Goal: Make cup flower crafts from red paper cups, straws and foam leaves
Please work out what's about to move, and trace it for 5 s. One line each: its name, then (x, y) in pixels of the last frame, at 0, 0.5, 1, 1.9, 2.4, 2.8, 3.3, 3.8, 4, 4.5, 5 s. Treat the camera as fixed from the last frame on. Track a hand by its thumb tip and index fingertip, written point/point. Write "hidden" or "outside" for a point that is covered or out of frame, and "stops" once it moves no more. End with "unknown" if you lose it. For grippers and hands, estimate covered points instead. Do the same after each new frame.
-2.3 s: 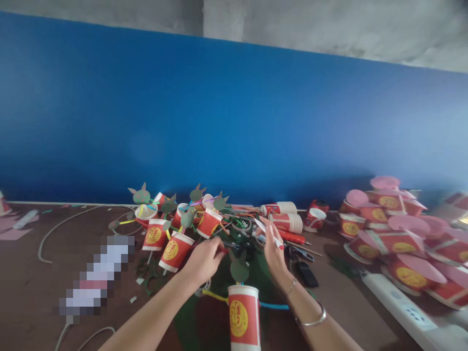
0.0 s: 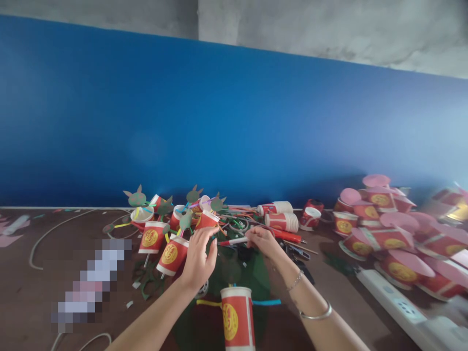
white marker with red cap: (235, 241) (239, 292) stops
white tape roll: hidden hidden (260, 237) (260, 237) (260, 237) (260, 237) (260, 237) (256, 235) (255, 228) (244, 224) (242, 225)
small green foam leaf: hidden hidden hidden (236, 258) (234, 262) (233, 235) (237, 235) (228, 239) (224, 241) hidden hidden
left hand: (214, 240)/(219, 230) (213, 243)/(222, 237) (213, 243)/(221, 238) (207, 241)/(214, 234) (216, 246)/(222, 241) (227, 244)/(229, 232) (241, 240)/(243, 231) unknown
right hand: (246, 234)/(247, 241) (260, 233)/(256, 233) (274, 239)/(267, 241) (236, 260)/(231, 261) (231, 269)/(230, 268) (239, 239)/(243, 242) (257, 230)/(255, 235) (264, 244)/(261, 246) (262, 237)/(259, 238) (246, 232)/(248, 234) (243, 235)/(243, 239)

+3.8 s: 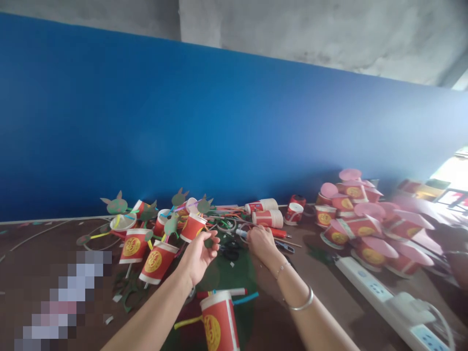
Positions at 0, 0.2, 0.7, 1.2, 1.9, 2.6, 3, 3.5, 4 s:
white tape roll: (244, 234) (242, 227) (229, 224) (227, 225) (225, 227) (222, 230) (240, 232) stops
small green foam leaf: (214, 240) (210, 242) hidden hidden hidden hidden (212, 230) (211, 234) (218, 239)
right hand: (251, 242)/(248, 244) (249, 235)/(246, 237) (232, 231)/(234, 234) (228, 234)/(229, 239) (229, 238)/(229, 248) (227, 239)/(236, 251) (241, 238)/(239, 247) (225, 232)/(228, 236) (228, 237)/(224, 239)

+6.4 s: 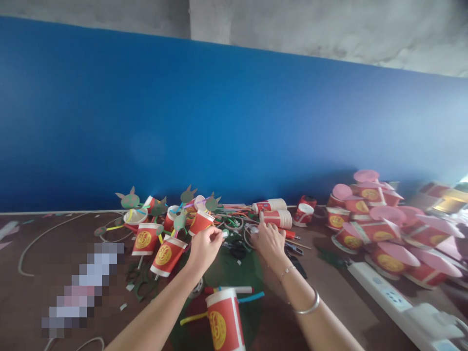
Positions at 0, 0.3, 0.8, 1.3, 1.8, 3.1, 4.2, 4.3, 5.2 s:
small green foam leaf: (224, 234) (222, 234) (222, 234) (225, 233) (229, 235) (229, 237) (231, 236) stops
left hand: (222, 233)/(223, 239) (219, 233)/(221, 239) (219, 233)/(222, 239) (223, 232)/(224, 236) (227, 233)/(229, 240) (227, 236)/(231, 240) (229, 241)/(229, 244) stops
right hand: (258, 233)/(260, 231) (254, 224)/(255, 229) (249, 227)/(249, 227) (238, 232)/(236, 236) (233, 236)/(229, 240) (234, 237)/(230, 243) (231, 231)/(232, 241) (232, 231)/(232, 240) (242, 242)/(239, 242)

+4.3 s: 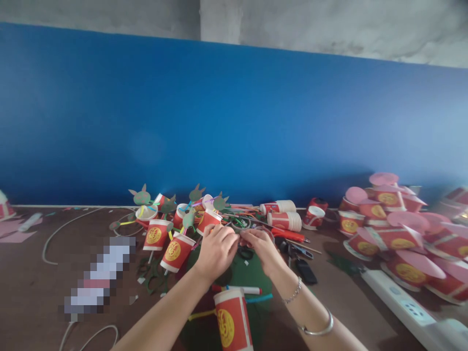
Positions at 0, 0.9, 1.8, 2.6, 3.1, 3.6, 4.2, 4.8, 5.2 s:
red paper cup craft with straw arms and green foam head: (233, 320) (233, 320) (244, 307) (243, 301) stops
small green foam leaf: (239, 236) (241, 238) (248, 244) (245, 251) (243, 250) (239, 250) (243, 251) stops
left hand: (237, 239)/(238, 240) (237, 242)/(239, 239) (245, 260)/(245, 254) (243, 255)/(241, 260) (243, 255)/(242, 260) unknown
right hand: (240, 231)/(240, 240) (250, 243)/(247, 243) (250, 239)/(252, 241) (246, 247)/(248, 247) (246, 250)/(246, 248) (242, 249)/(244, 246) (246, 248)/(248, 246) stops

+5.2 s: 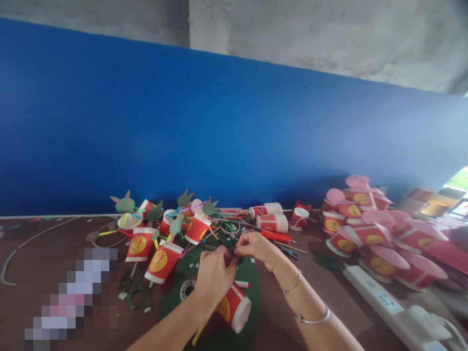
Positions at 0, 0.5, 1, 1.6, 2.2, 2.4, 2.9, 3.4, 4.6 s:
red paper cup craft with straw arms and green foam head: (233, 306) (232, 304) (231, 266) (222, 274) (220, 277) (219, 278) (218, 278) (221, 281) (219, 275)
small green foam leaf: (233, 253) (232, 252) (240, 231) (235, 233) hidden hidden hidden hidden hidden
left hand: (233, 257)/(231, 263) (232, 257)/(230, 262) (221, 237)/(215, 239) (226, 258)/(226, 249) (224, 264)/(222, 262) (224, 264)/(220, 265) (225, 263)/(218, 267) (228, 265)/(222, 267) (225, 266)/(225, 252)
right hand: (234, 252)/(238, 251) (233, 252)/(238, 239) (243, 230)/(251, 223) (236, 238)/(235, 228) (231, 243)/(226, 239) (230, 242)/(227, 242) (228, 242)/(225, 241) (229, 243)/(229, 233) (226, 240)/(231, 250)

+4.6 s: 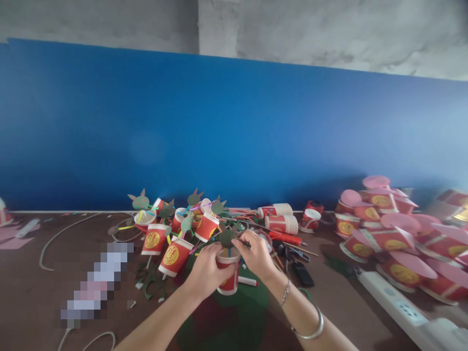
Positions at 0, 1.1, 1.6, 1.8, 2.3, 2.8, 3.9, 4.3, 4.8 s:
red paper cup craft with straw arms and green foam head: (227, 272) (225, 267) (217, 260) (210, 259) (197, 258) (217, 276) (217, 278) (217, 279) (219, 284)
white tape roll: (266, 240) (266, 240) (266, 240) (266, 240) (266, 240) (266, 240) (255, 237) (241, 228) (230, 240)
small green foam leaf: hidden hidden hidden hidden hidden (237, 246) (214, 233) (209, 234) hidden
left hand: (233, 264)/(233, 250) (230, 258)/(228, 248) (221, 247)/(205, 224) (214, 246)/(200, 222) (200, 244)/(188, 217) (223, 257)/(208, 231) (218, 236)/(213, 233) (215, 238)/(216, 238) (222, 247)/(223, 229)
right hand: (235, 239)/(239, 249) (236, 236)/(237, 248) (246, 236)/(241, 236) (247, 247)/(245, 249) (225, 258)/(221, 260) (234, 249)/(234, 251) (254, 244)/(253, 247) (244, 237)/(240, 240) (239, 252)/(233, 239)

